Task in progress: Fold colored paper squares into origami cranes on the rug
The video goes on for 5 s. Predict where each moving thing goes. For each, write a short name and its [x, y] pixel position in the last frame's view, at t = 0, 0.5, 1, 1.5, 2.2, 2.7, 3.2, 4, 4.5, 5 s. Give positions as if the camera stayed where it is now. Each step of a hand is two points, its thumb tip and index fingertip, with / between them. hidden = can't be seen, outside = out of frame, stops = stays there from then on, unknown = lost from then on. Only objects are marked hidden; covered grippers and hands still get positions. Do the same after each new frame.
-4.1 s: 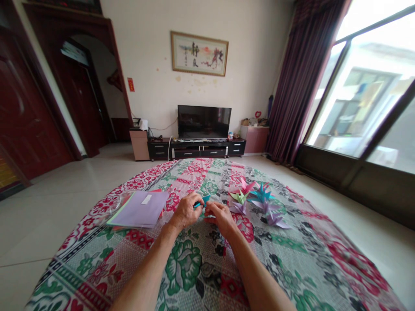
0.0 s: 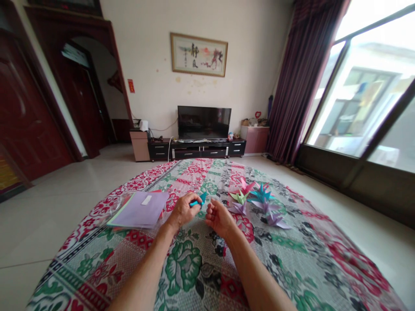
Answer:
left hand: [198, 206]/[202, 204] [196, 207]/[200, 202] [195, 208]/[201, 201] [199, 203]/[200, 198] [199, 199]/[200, 203] [201, 203]/[201, 206] [198, 202]/[198, 197] [196, 197]/[194, 198] stops
right hand: [209, 201]/[210, 206] [203, 205]/[204, 203] [202, 209]/[201, 205] [207, 204]/[206, 202] [209, 204]/[206, 202] [210, 203]/[209, 208] unknown

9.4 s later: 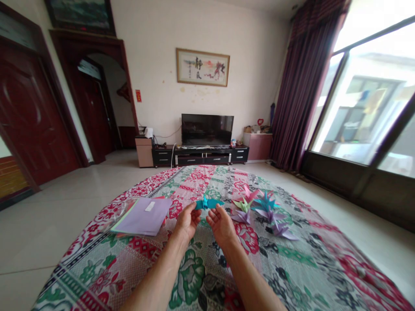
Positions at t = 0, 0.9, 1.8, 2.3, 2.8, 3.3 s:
teal paper crane: [207, 203] [211, 204] [229, 198] [230, 187] [227, 194] [224, 201]
left hand: [195, 203]/[195, 204] [200, 204]/[198, 201] [218, 196]/[216, 193] [223, 189]/[221, 183] [218, 194]/[217, 189] [214, 197]/[214, 193]

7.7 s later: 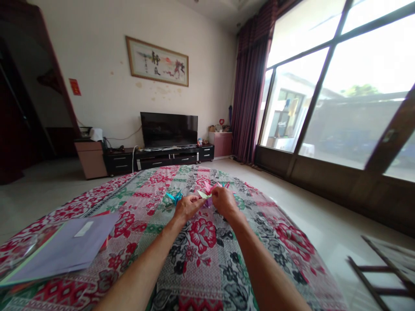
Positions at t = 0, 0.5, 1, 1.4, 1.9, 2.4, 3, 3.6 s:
left hand: [204, 200]/[200, 203] [200, 201]/[204, 197] [201, 203]/[205, 201] [204, 201]/[206, 201] [202, 201]/[204, 197] [204, 203]/[206, 201] [203, 201]/[203, 194] [204, 204]/[204, 195]
right hand: [216, 198]/[211, 196] [219, 199]/[214, 197] [217, 204]/[212, 205] [218, 203]/[213, 205] [242, 195]/[237, 193] [236, 201]/[233, 206] [234, 200]/[232, 205] [234, 199]/[230, 203]

